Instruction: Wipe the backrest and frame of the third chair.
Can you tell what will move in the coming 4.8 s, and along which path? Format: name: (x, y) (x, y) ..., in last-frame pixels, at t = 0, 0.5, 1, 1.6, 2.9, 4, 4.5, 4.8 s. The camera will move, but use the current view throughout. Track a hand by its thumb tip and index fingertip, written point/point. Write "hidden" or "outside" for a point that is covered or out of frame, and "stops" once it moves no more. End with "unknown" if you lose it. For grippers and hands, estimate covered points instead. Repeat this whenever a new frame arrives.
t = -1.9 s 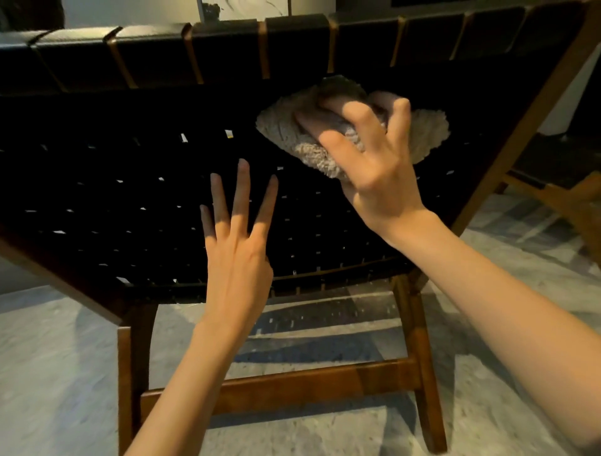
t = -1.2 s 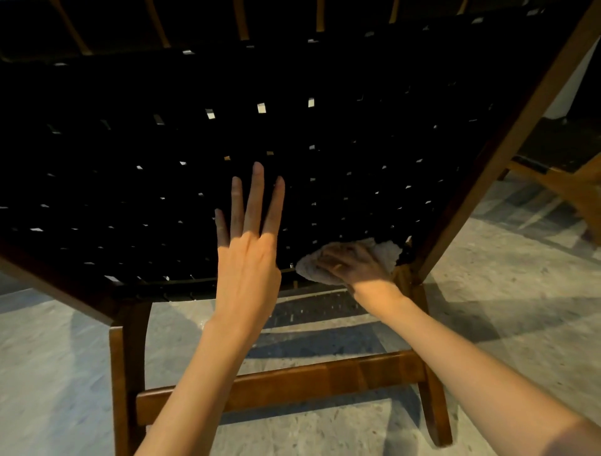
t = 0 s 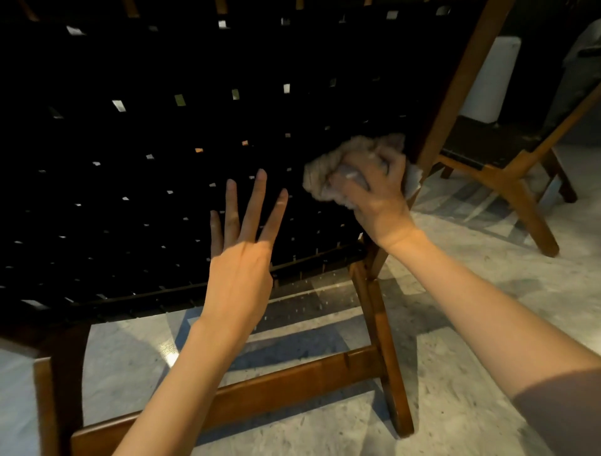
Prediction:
gray cleaning cloth: (355, 169) (346, 248) (303, 267) (89, 306) (389, 205) (374, 224) (363, 259) (487, 121)
left hand: (250, 251)/(279, 188) (249, 282)/(274, 231) (151, 353)/(171, 303) (13, 390)/(29, 334) (258, 288)/(274, 251) (257, 289)/(274, 254) (276, 278)/(285, 241) (309, 240)/(320, 196)
right hand: (343, 180)/(327, 165) (342, 262)/(326, 241) (300, 287)/(278, 263) (76, 350)/(54, 333) (409, 240)/(382, 188) (378, 241)/(374, 207) (377, 278)/(368, 243) (454, 153)/(519, 106)

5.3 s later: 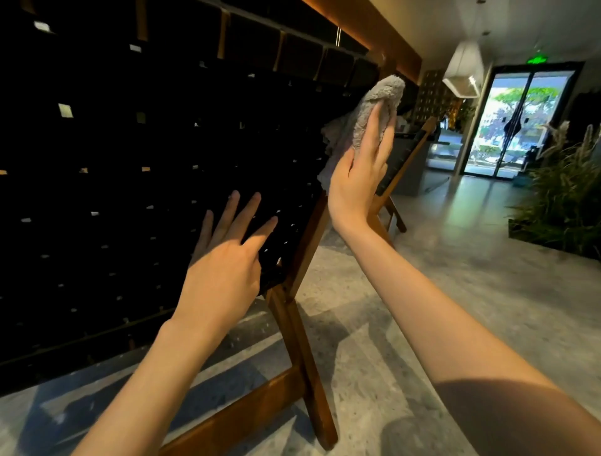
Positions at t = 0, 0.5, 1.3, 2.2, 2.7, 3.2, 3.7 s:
gray cleaning cloth: (362, 122) (303, 261) (293, 331) (276, 314) (292, 324) (274, 390) outside
left hand: (253, 255)/(270, 213) (232, 310)/(248, 270) (234, 348)/(255, 309) (230, 424)/(237, 381) (226, 423)/(237, 383) outside/(173, 409) outside
right hand: (353, 150)/(380, 108) (294, 271)/(309, 248) (296, 356)/(289, 327) (285, 333)/(265, 321) (281, 342)/(276, 329) (242, 388)/(242, 379) outside

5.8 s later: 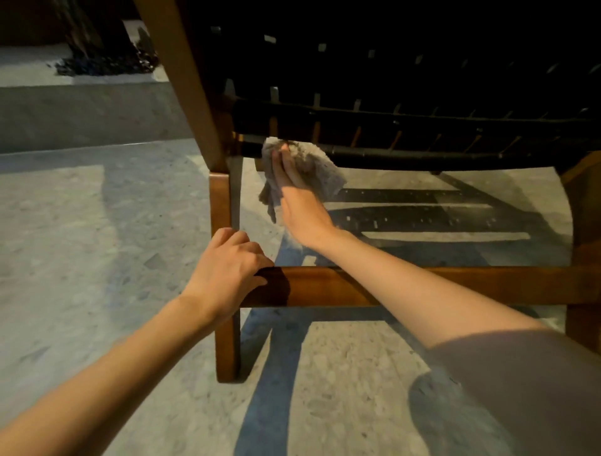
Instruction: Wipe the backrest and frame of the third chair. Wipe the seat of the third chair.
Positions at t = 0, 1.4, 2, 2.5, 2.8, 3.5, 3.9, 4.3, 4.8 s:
gray cleaning cloth: (300, 171) (309, 111) outside outside outside outside hidden hidden hidden
left hand: (275, 274)/(282, 256) (315, 249)/(329, 228) (463, 265)/(470, 234) (447, 270)/(453, 247) (477, 260)/(479, 236) outside unknown
right hand: (284, 196)/(276, 166) (328, 191)/(313, 149) outside outside outside outside unknown

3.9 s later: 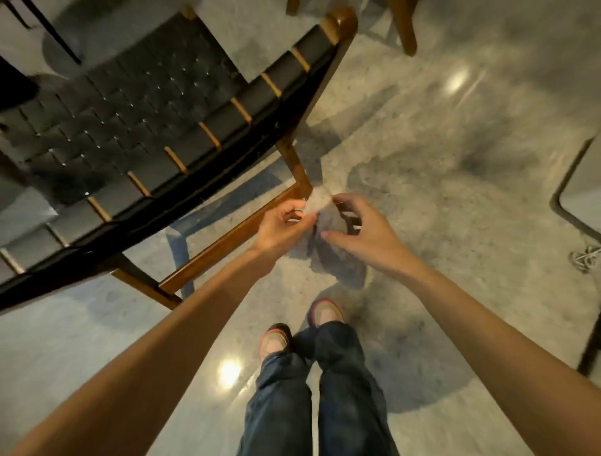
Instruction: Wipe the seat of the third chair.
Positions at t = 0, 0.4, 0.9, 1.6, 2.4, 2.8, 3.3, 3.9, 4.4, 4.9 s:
gray cleaning cloth: (327, 230) (375, 242) (538, 108) outside (348, 17) (335, 58) (306, 112) (304, 149) (290, 152) (310, 187)
left hand: (316, 212)/(317, 208) (368, 213)/(378, 204) (518, 116)/(482, 120) (399, 14)/(391, 22) (357, 38)/(336, 65) (346, 59)/(328, 65) (311, 111)/(291, 112) (295, 144)/(284, 142) (291, 155)/(281, 151) (305, 185)/(304, 187)
right hand: (319, 234)/(326, 200) (404, 214)/(388, 209) (558, 79)/(550, 75) outside (354, 16)/outside (334, 63)/(308, 17) (298, 96)/(281, 90) (306, 142)/(301, 144) (289, 145)/(281, 145) (308, 180)/(304, 183)

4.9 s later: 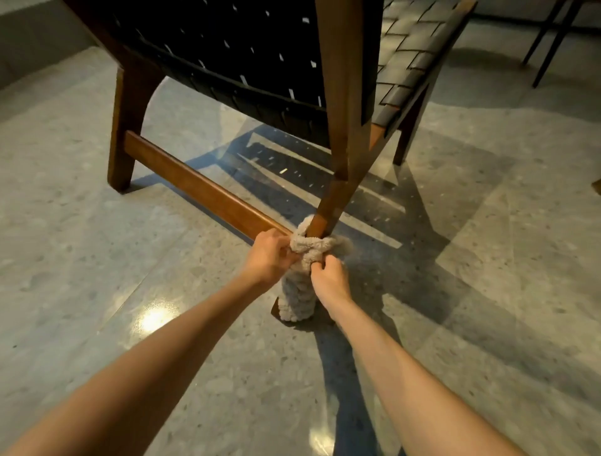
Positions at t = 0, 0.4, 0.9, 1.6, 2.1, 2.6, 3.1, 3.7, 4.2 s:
gray cleaning cloth: (305, 263) (291, 291) (295, 271) (304, 258) (287, 298) (324, 280) hidden hidden hidden
left hand: (299, 248)/(298, 252) (275, 287)/(274, 283) (289, 281)/(291, 261) (293, 271)/(294, 284) (279, 290)/(286, 299) (320, 271)/(308, 252) unknown
right hand: (316, 255)/(311, 254) (298, 291)/(298, 283) (302, 276)/(303, 264) (307, 264)/(316, 248) (298, 287)/(297, 286) (336, 266)/(339, 254) unknown

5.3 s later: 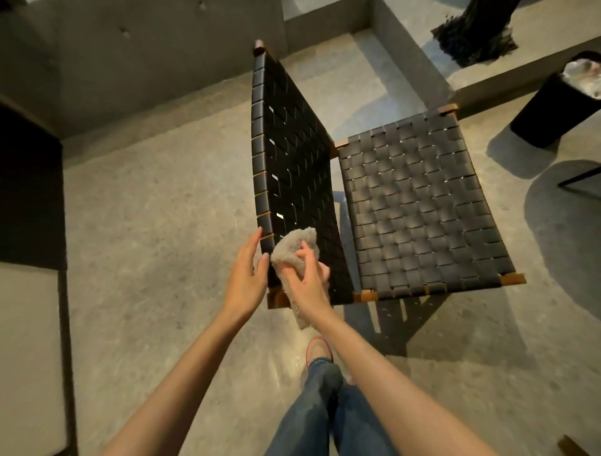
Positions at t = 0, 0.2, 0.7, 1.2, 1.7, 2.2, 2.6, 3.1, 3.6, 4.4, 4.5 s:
gray cleaning cloth: (294, 254) (296, 248) (301, 241) (339, 259) (315, 234) (316, 218) (285, 184) (332, 234) (303, 200) (284, 184) (280, 172)
left hand: (267, 251)/(260, 225) (269, 241)/(261, 217) (272, 238)/(263, 216) (283, 231)/(267, 204) (282, 229)/(265, 204) (275, 202)/(263, 178) (270, 201)/(265, 179) (281, 204)/(267, 176) (276, 201)/(264, 177) (271, 201)/(260, 181) (270, 201)/(259, 181)
right hand: (280, 262)/(290, 246) (280, 256)/(288, 229) (288, 251)/(291, 227) (336, 253)/(341, 248) (312, 242)/(314, 226) (308, 224)/(316, 204) (275, 204)/(275, 176) (330, 231)/(333, 222) (292, 207)/(299, 191) (280, 199)/(278, 179) (274, 187)/(270, 168)

